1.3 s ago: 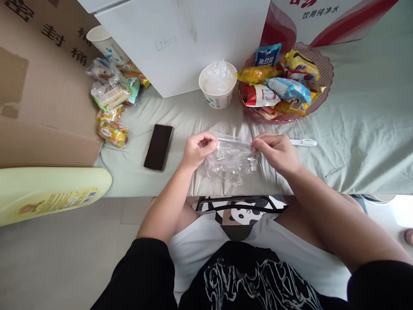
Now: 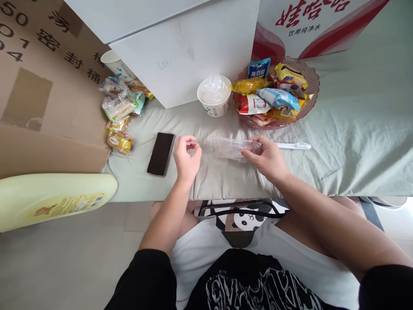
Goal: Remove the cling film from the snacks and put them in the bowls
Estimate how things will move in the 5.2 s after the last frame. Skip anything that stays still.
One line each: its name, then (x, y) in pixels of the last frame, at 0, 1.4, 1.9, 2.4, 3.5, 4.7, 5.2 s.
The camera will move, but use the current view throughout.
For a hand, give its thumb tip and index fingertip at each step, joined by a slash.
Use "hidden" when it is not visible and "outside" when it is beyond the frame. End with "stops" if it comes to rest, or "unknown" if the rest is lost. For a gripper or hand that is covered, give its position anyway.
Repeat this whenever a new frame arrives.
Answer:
clear cling film sheet: hidden hidden hidden hidden (219, 148) (204, 135) (231, 154)
red and yellow snack packet: (121, 143) (121, 143) hidden hidden (213, 146) (204, 136) (232, 154)
white utility knife: (290, 146) (290, 146) (290, 146) (273, 146) (273, 145) (261, 144) (277, 135)
left hand: (206, 147)/(202, 142) (235, 93)/(234, 87) (148, 122)/(140, 116) unknown
right hand: (240, 151)/(248, 146) (252, 144)/(247, 149) (245, 150)/(243, 155) (262, 146)/(263, 148) (265, 146)/(263, 140) (259, 147)/(258, 144) (236, 163)/(233, 144)

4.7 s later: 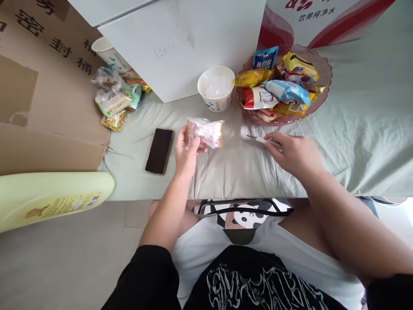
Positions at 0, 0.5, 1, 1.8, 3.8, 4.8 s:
clear cling film sheet: (205, 132) (234, 153) (216, 143) (220, 157) (194, 129) (222, 146)
red and yellow snack packet: (205, 133) (234, 153) (231, 148) (236, 154) hidden (279, 67)
white utility knife: (266, 141) (284, 133) stops
left hand: (203, 139)/(195, 125) (214, 149)/(213, 155) (202, 143)/(193, 142) (208, 147)/(207, 153) (181, 127)/(178, 134) (180, 133)/(178, 138)
right hand: (263, 145)/(262, 141) (240, 162)/(236, 142) (263, 150)/(259, 149) (260, 153)/(249, 146) (253, 67)/(260, 57) (256, 163)/(261, 171)

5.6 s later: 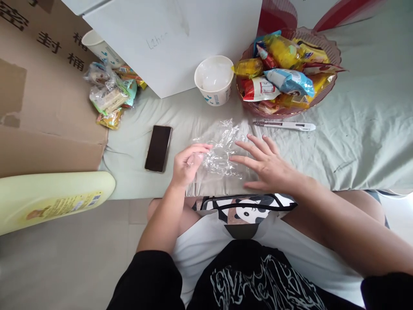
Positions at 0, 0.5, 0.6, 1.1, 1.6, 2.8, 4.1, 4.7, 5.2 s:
clear cling film sheet: (221, 151) (236, 156) (235, 162) (233, 170) (232, 162) (234, 145) (261, 156) (258, 150) (225, 166)
left hand: (202, 155)/(208, 153) (186, 154)/(193, 152) (187, 154)/(191, 152) (186, 164)/(188, 171) (188, 161)/(187, 160) (178, 125)/(179, 133) (206, 169)/(207, 156) (202, 169)/(201, 166) (177, 142)/(183, 145)
right hand: (244, 175)/(231, 159) (270, 184)/(265, 144) (258, 188)/(246, 151) (257, 174)/(260, 180) (262, 147)/(259, 159) (258, 140)/(258, 136) (275, 129)/(287, 131) (278, 133)/(283, 131) (269, 141)/(273, 139)

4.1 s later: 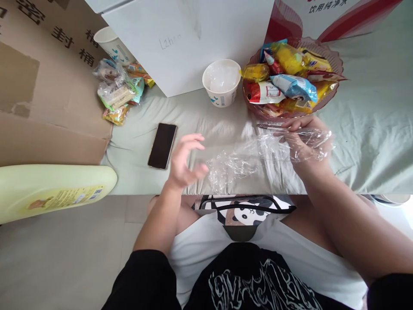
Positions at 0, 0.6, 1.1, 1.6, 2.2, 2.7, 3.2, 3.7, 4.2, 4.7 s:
clear cling film sheet: (265, 157) (262, 150) (230, 165) (232, 170) (229, 153) (228, 153) (241, 150) (229, 160) (223, 152) (234, 154)
left hand: (211, 166)/(212, 153) (207, 165)/(206, 164) (184, 138)/(189, 143) (201, 141)/(194, 144) (197, 132)/(194, 135) (199, 139)/(194, 138) (190, 137)/(185, 139) (197, 148)/(197, 134) (192, 126)/(207, 116) (217, 142)/(218, 143)
right hand: (280, 131)/(291, 133) (282, 135)/(288, 134) (273, 142)/(277, 140) (260, 145)/(263, 146) (264, 138)/(268, 138) (265, 137)/(272, 137) (287, 128)/(288, 131) (278, 153)/(268, 135) (230, 161)/(237, 162) (250, 141)/(251, 145)

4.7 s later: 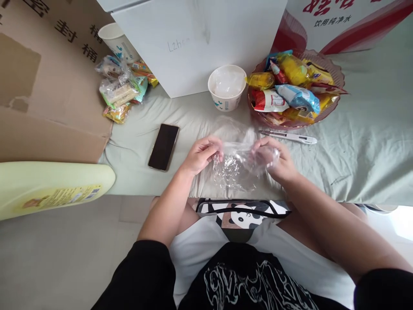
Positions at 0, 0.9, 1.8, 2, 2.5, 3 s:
clear cling film sheet: (237, 159) (240, 154) (251, 163) (248, 145) hidden hidden
left hand: (221, 146)/(222, 148) (227, 149)/(226, 147) (255, 166)/(250, 149) (246, 142)/(244, 138) (230, 98)/(228, 101) (226, 102)/(230, 100)
right hand: (253, 147)/(254, 151) (252, 149)/(256, 149) (252, 166)/(255, 166) (271, 157)/(261, 152) (321, 126)/(323, 127) (309, 115)/(304, 108)

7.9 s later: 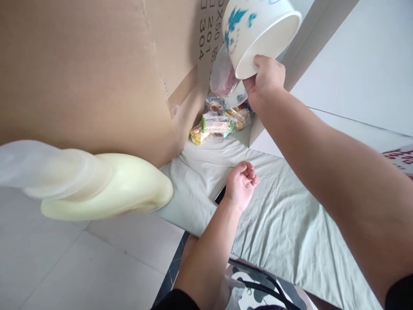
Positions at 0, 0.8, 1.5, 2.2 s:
paper bowl with clear plastic tub: (257, 39) (378, 227) (398, 224) (379, 210)
pink snack packet: (225, 82) (246, 134) stops
left hand: (246, 167)/(249, 170) (245, 165)/(245, 170) (314, 121)/(285, 126) unknown
right hand: (254, 64)/(251, 57) (375, 213)/(389, 208) outside (411, 210)/(391, 200)

